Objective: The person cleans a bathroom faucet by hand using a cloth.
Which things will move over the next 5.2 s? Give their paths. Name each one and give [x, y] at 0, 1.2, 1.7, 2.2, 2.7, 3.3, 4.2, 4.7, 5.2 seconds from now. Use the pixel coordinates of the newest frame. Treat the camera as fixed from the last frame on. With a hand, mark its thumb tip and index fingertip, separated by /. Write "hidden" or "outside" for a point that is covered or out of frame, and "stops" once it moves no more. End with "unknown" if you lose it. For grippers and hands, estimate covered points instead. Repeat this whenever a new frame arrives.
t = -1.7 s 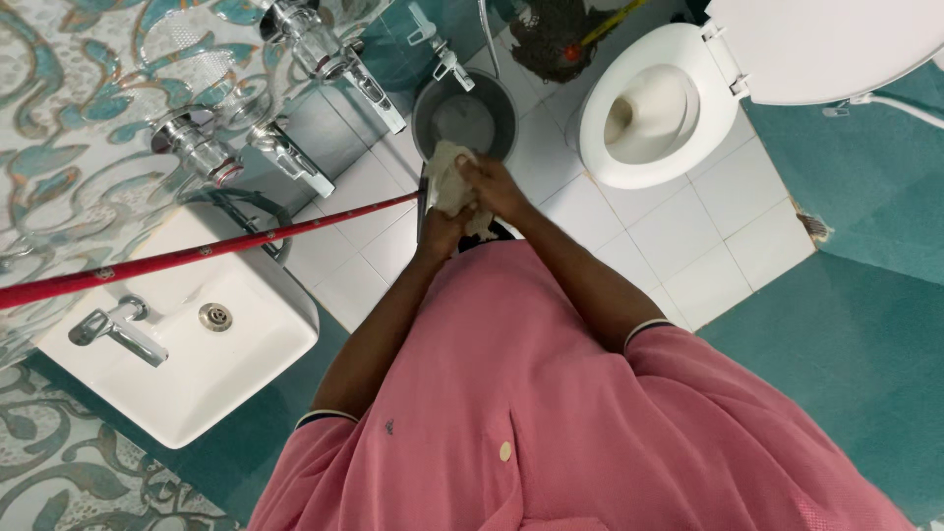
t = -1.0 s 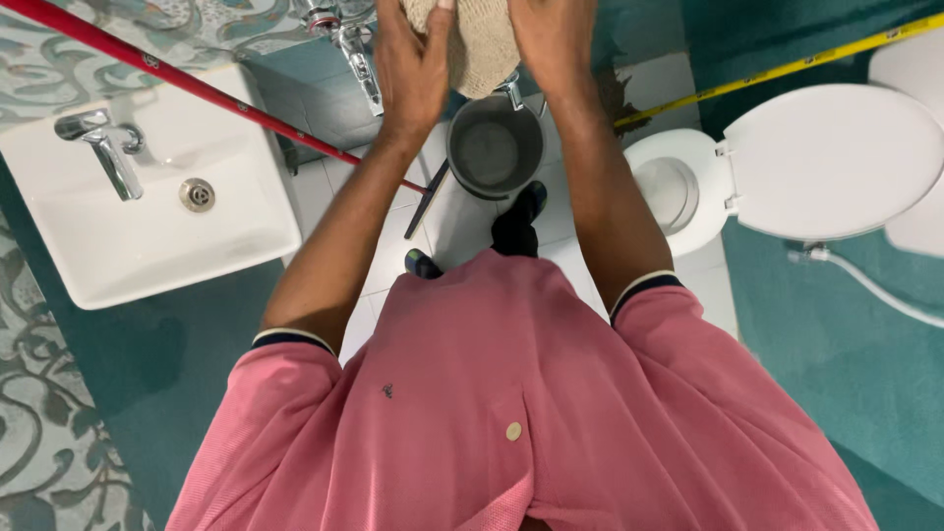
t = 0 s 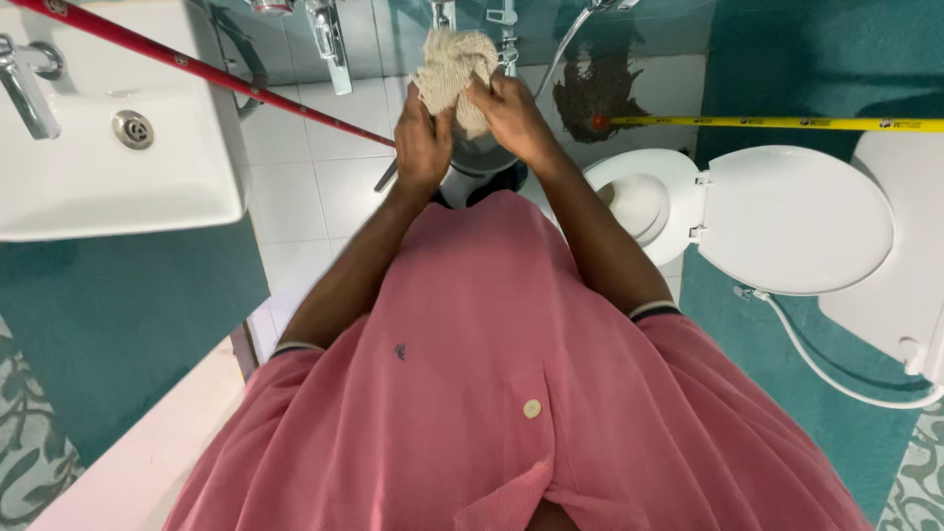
beige woven cloth: [454, 71] [441, 75] [431, 100] [488, 152] [532, 120] [585, 82] [638, 148] [565, 115] [634, 102]
chrome hand sprayer with hose: [627, 4] hidden hidden hidden hidden [583, 6] [564, 15] [575, 43] [586, 73]
left hand: [445, 97]/[433, 75] [465, 75]/[435, 70] [442, 116]/[443, 106] [493, 147]/[489, 150] outside [605, 11]/outside [587, 22]/[574, 22] [589, 158]/[594, 125] [629, 92]/[621, 66]
right hand: [468, 84]/[487, 106] [473, 41]/[465, 35] [450, 78]/[447, 89] [509, 131]/[506, 133] [587, 2]/[599, 2] [624, 50]/[609, 43] [675, 136]/[659, 122] [574, 128]/[606, 83] [611, 140]/[628, 97]

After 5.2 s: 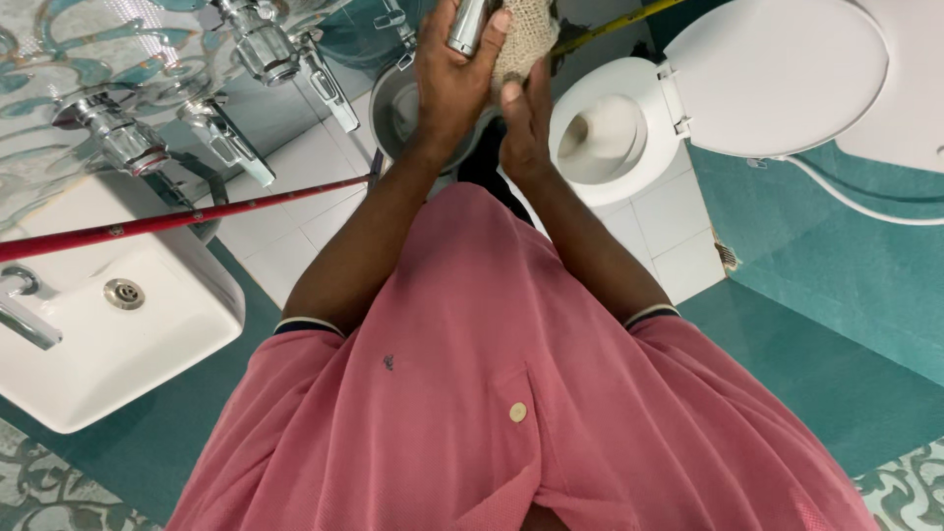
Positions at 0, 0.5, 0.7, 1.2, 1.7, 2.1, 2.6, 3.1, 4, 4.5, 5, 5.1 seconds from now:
beige woven cloth: [524, 37] [510, 46] [520, 90] [507, 61] [527, 68] [502, 74] [471, 46] [450, 28] [502, 119] [479, 72] [496, 27] [504, 23]
chrome hand sprayer with hose: [469, 27] [456, 27] [495, 44] [484, 61] [468, 67] [442, 87] [435, 97] [411, 106] [412, 38] [439, 32] [463, 16] [475, 21]
left hand: [509, 27]/[496, 6] [488, 25]/[492, 4] [518, 50]/[508, 41] [469, 12]/[486, 24] [441, 14]/[462, 36] [414, 34]/[436, 48] [399, 48]/[418, 71] [377, 72]/[403, 97] [380, 17]/[397, 43] [444, 45]/[437, 16] [487, 40]/[441, 2] [497, 38]/[450, 0]
right hand: [515, 83]/[518, 35] [504, 78]/[518, 38] [543, 28]/[529, 16] [525, 60]/[510, 31] [520, 70]/[504, 41] [519, 76]/[506, 48] unknown

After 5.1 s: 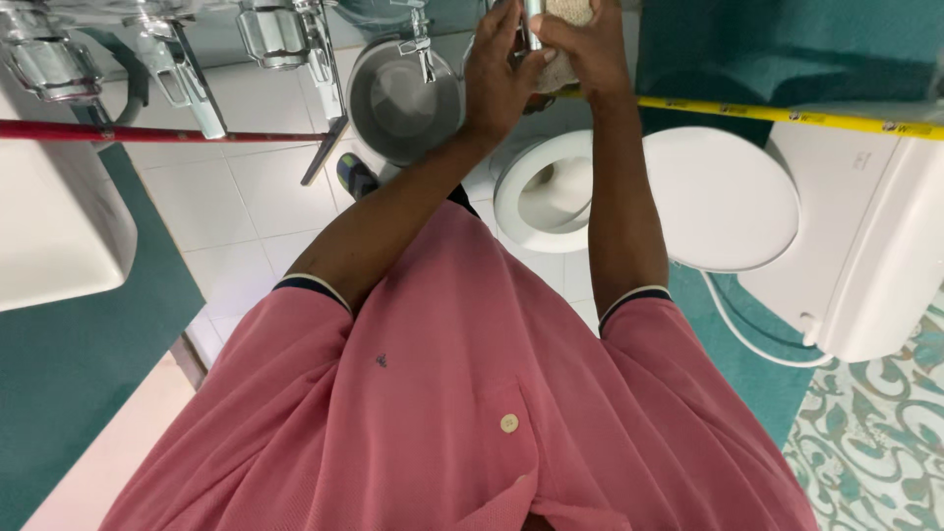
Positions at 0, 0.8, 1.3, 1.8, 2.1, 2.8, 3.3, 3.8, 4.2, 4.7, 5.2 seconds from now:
beige woven cloth: [562, 37] [594, 11] [465, 120] [346, 135] [321, 150] [339, 72] [324, 73] [346, 87] [346, 82] [355, 93] [354, 157]
chrome hand sprayer with hose: [533, 24] [557, 10] [486, 16] stops
left hand: [548, 48]/outside [550, 53]/[542, 3] [414, 86]/[392, 51] [306, 130]/[325, 114] [318, 140]/[318, 133] [327, 85]/[325, 70] [339, 101]/[311, 76] [339, 118]/[335, 109] [339, 111]/[334, 101] [352, 116]/[351, 114] [340, 157]/[336, 150]
right hand: [543, 19]/outside [568, 33]/outside [510, 103]/[488, 86] [346, 139]/[346, 122] [329, 141]/[332, 132] [339, 88]/[356, 78] [342, 98]/[355, 79] [351, 114]/[362, 96] [361, 102]/[377, 92] [366, 102]/[387, 97] [377, 148]/[383, 150]

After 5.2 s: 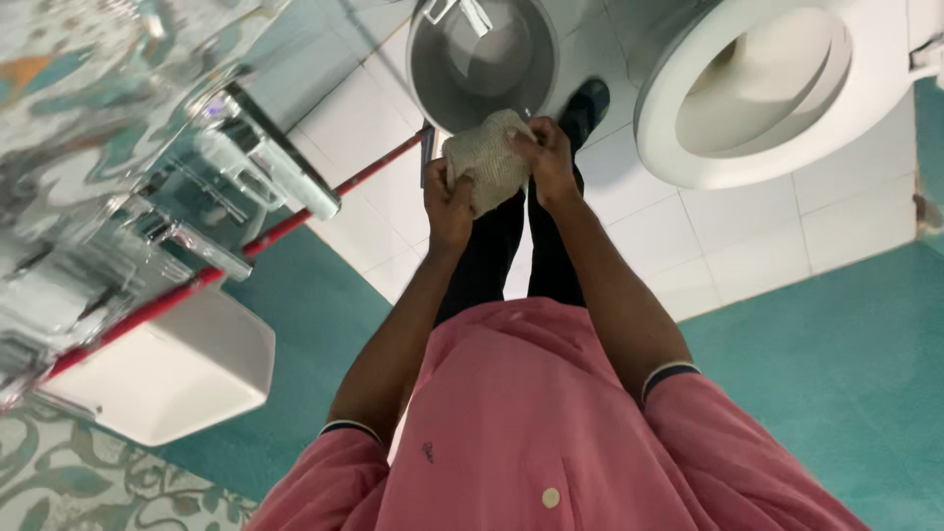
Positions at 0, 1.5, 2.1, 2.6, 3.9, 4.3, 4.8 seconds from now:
beige woven cloth: [488, 159] [391, 59] [447, 78] [325, 143] [420, 73] [403, 117] [407, 254]
left hand: [473, 170]/[465, 163] [406, 98]/[366, 70] [441, 129]/[412, 105] [304, 147]/[286, 144] [444, 112]/[436, 92] [434, 156]/[421, 135] [419, 278]/[410, 260]
right hand: [510, 130]/[519, 128] [424, 7]/[396, 15] [465, 52]/[449, 51] [315, 95]/[317, 90] [430, 78]/[445, 20] [421, 127]/[427, 82] [418, 263]/[424, 234]

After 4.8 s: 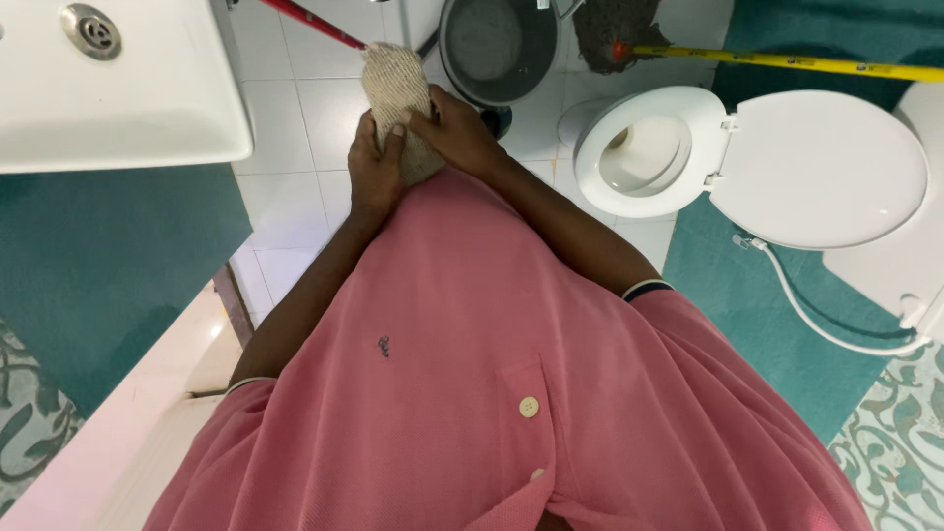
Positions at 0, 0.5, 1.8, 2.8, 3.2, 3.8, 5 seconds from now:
beige woven cloth: [398, 103] [393, 140] outside outside outside outside outside
left hand: [401, 130]/[397, 110] [390, 164]/[373, 136] outside outside outside outside outside
right hand: [406, 116]/[414, 101] [418, 113]/[413, 94] outside outside outside outside outside

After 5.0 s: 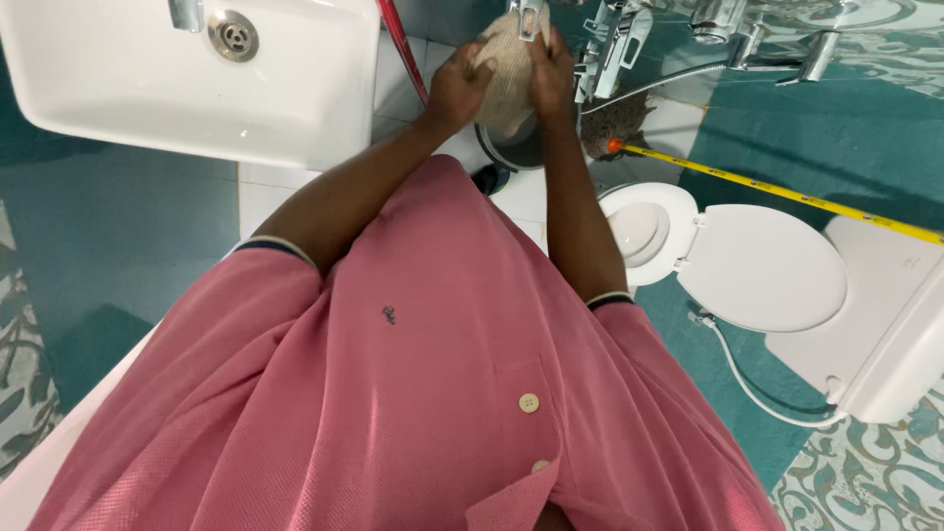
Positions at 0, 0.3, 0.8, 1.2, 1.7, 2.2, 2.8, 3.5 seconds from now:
beige woven cloth: [507, 77] [508, 68] [415, 141] [143, 88] [128, 88] [112, 57] outside [99, 37]
left hand: [489, 64]/[482, 47] [503, 66]/[499, 46] [387, 128]/[403, 113] [63, 101]/[51, 62] [81, 71]/[89, 60] [61, 35]/[75, 23] outside [119, 59]/[71, 15]
right hand: [527, 42]/[528, 40] [529, 48]/[520, 59] [467, 105]/[427, 90] [187, 71]/[181, 50] [122, 97]/[146, 82] [88, 58]/[116, 39] outside [149, 64]/outside

